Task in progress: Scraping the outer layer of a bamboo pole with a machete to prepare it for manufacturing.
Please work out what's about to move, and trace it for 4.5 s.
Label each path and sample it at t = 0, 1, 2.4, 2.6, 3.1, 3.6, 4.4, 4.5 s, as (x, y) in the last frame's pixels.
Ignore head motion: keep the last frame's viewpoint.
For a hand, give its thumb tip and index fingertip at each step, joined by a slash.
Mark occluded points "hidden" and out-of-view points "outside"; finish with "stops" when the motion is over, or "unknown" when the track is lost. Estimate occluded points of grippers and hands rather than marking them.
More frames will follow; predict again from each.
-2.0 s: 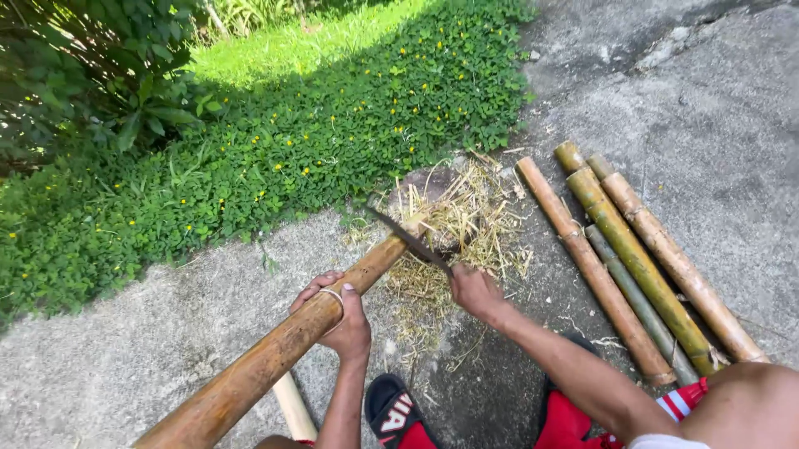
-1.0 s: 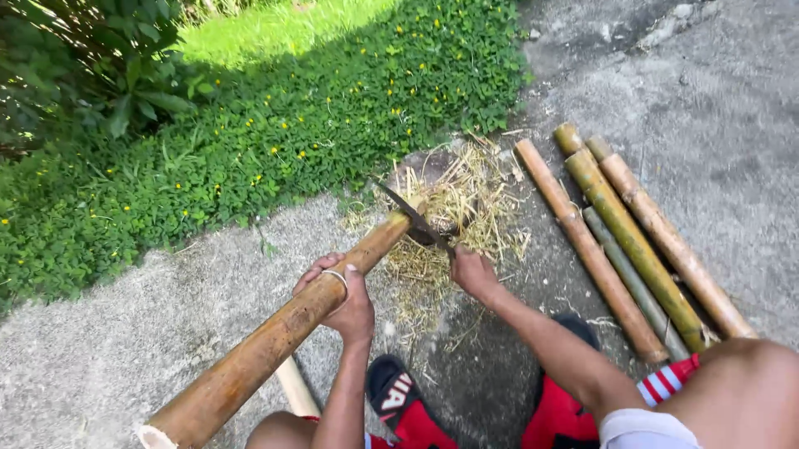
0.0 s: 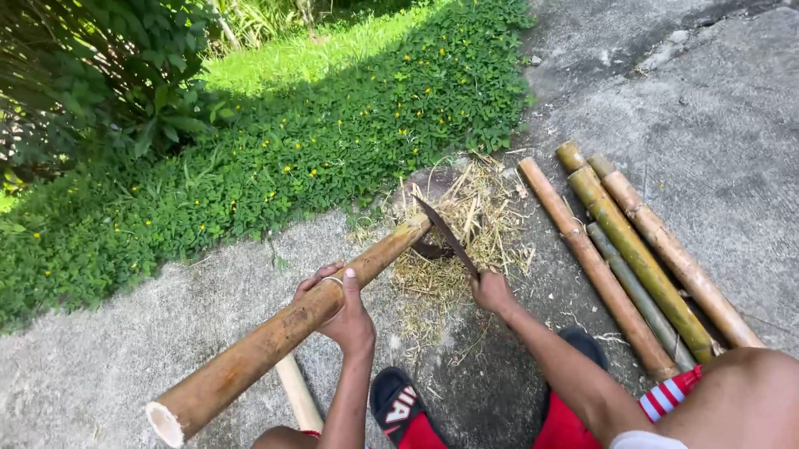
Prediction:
long tan bamboo pole: (310, 311) (312, 313) (310, 325) (311, 321) (313, 326) (318, 327) stops
machete: (467, 263) (430, 267) (438, 261) (441, 246) (441, 259) (444, 251) (449, 243) (441, 250)
left hand: (350, 271)/(316, 275) (351, 282)/(326, 279) (349, 287)/(326, 288) (354, 290)/(330, 289) stops
right hand: (472, 272)/(477, 276) (441, 276)/(444, 293) (450, 266)/(463, 291) (454, 264)/(459, 287) (453, 264)/(461, 285) (455, 252)/(461, 270) (459, 254)/(469, 281) (454, 253)/(463, 276)

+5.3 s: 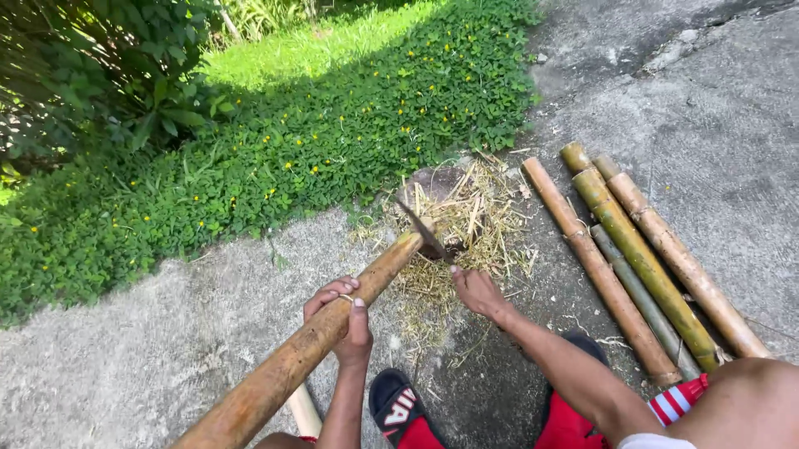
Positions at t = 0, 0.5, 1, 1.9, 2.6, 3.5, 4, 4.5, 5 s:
long tan bamboo pole: (318, 334) (310, 324) (306, 314) (297, 310) (310, 325) (308, 330) (302, 323) stops
left hand: (359, 294)/(334, 292) (352, 289)/(327, 286) (348, 284)/(322, 283) (343, 279)/(314, 279) (349, 280)/(320, 281) (348, 287)/(320, 287) (346, 286)/(318, 286) (346, 280)/(319, 284) (345, 278)/(319, 280)
right hand: (455, 263)/(467, 291) (445, 284)/(451, 298) (449, 274)/(458, 297) (447, 263)/(454, 286) (459, 258)/(471, 285) (464, 253)/(472, 271) (456, 261)/(467, 285) (446, 263)/(460, 288) (456, 256)/(468, 284)

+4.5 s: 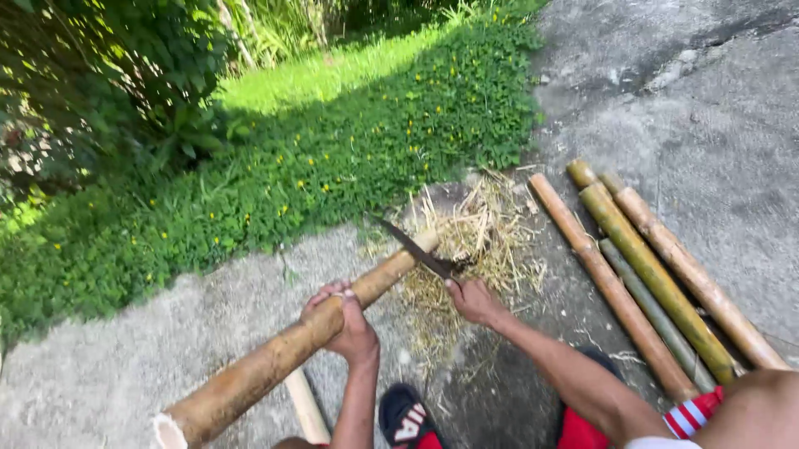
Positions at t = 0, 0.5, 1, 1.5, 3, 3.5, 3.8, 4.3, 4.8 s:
long tan bamboo pole: (310, 333) (309, 332) (317, 334) (318, 332) (313, 316) (346, 347) (381, 376) (461, 384) (460, 386)
machete: (441, 271) (451, 261) (439, 276) (446, 271) (503, 296) (503, 309) (498, 324) (504, 332) (507, 341)
left hand: (349, 289)/(323, 293) (348, 288)/(323, 289) (365, 307)/(343, 298) (363, 305)/(339, 297) (396, 284)/(364, 262) (408, 304)/(383, 281) (432, 312)/(410, 291) (430, 333)/(438, 318) (458, 288)/(453, 285)
right hand: (448, 275)/(463, 299) (458, 268)/(470, 295) (448, 286)/(460, 307) (453, 281)/(466, 305) (501, 316)/(498, 335) (514, 333)/(508, 302) (519, 359)/(505, 322) (520, 381)/(514, 339) (520, 375)/(514, 337)

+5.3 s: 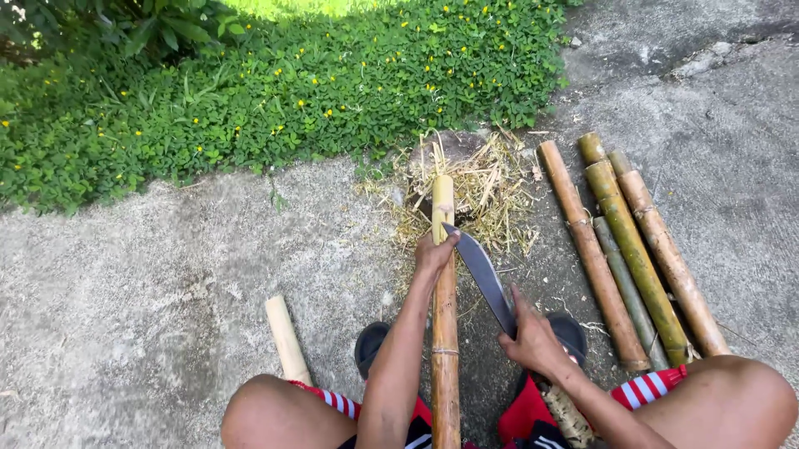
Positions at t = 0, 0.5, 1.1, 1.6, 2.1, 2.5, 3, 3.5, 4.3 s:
machete: (497, 302) (502, 314) (503, 279) stops
left hand: (457, 237)/(450, 236) (456, 233)/(444, 241) (457, 247)/(432, 235) stops
right hand: (501, 335)/(515, 284) (472, 263)/(467, 221) (479, 249)/(476, 239) (485, 249)/(481, 244) (481, 246)/(477, 230) (482, 247)/(480, 239) (479, 250)/(476, 232) (478, 249)/(475, 242) (476, 248)/(479, 241)

